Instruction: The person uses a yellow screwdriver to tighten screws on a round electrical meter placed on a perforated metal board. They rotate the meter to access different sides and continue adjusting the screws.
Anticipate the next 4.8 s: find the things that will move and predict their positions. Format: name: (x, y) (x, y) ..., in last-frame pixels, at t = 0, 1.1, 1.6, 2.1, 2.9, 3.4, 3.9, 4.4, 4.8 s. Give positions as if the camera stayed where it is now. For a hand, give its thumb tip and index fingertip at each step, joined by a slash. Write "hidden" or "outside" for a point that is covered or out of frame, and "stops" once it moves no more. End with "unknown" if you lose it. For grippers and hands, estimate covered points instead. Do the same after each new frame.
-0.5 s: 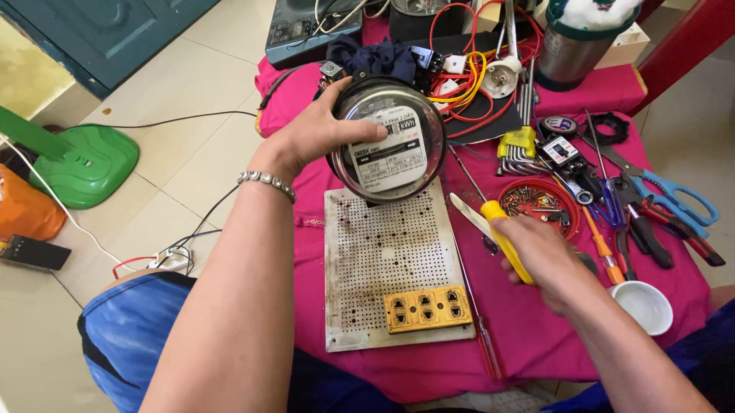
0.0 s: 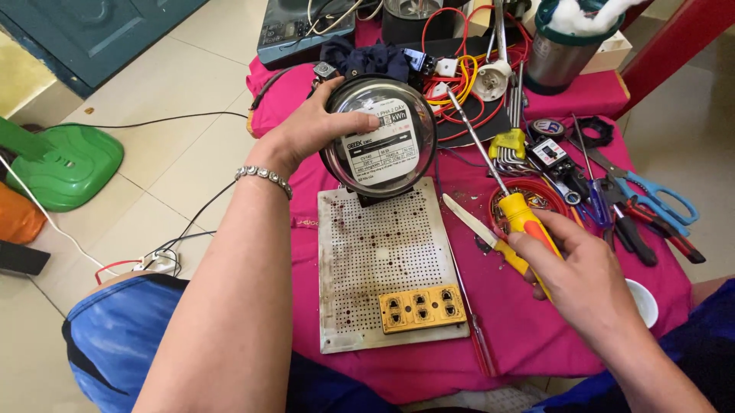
round electrical meter: (379, 138) (405, 170) stops
yellow and red screwdriver: (512, 206) (501, 255) (502, 246) (507, 273) (515, 283) (507, 284) (508, 278) (506, 284) (507, 290)
left hand: (371, 121)/(341, 83) (422, 227)/(370, 118) (430, 230)/(379, 117) (427, 233)/(379, 127) (426, 232)/(374, 129) (426, 233)/(376, 129) (422, 236)/(379, 128) stops
right hand: (519, 242)/(523, 219) (539, 318)/(533, 275) (568, 302)/(543, 295) (549, 340)/(541, 307) (578, 303)/(529, 335) (543, 349)/(528, 306) (537, 353)/(531, 312) (536, 350)/(528, 325) outside/(557, 341)

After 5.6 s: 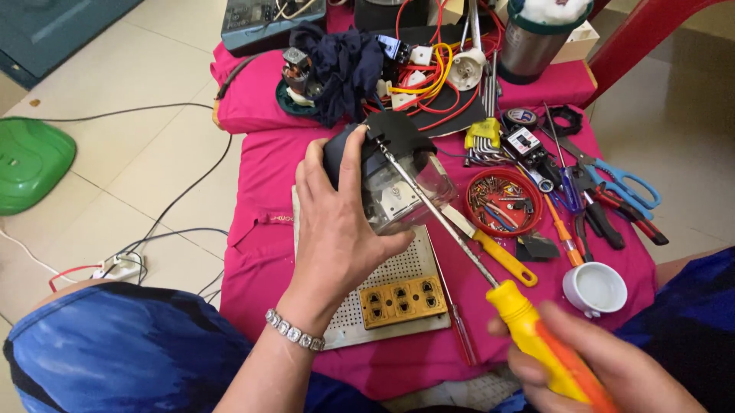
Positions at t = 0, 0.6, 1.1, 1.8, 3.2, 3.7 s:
yellow and red screwdriver: (495, 283) (488, 299) (485, 293) (484, 277) (479, 286) (483, 285)
right hand: (547, 321)/(505, 326) (537, 324)/(482, 345) (538, 321)/(481, 336) (511, 346)/(505, 311) (531, 321)/(476, 325) (515, 342)/(496, 305)

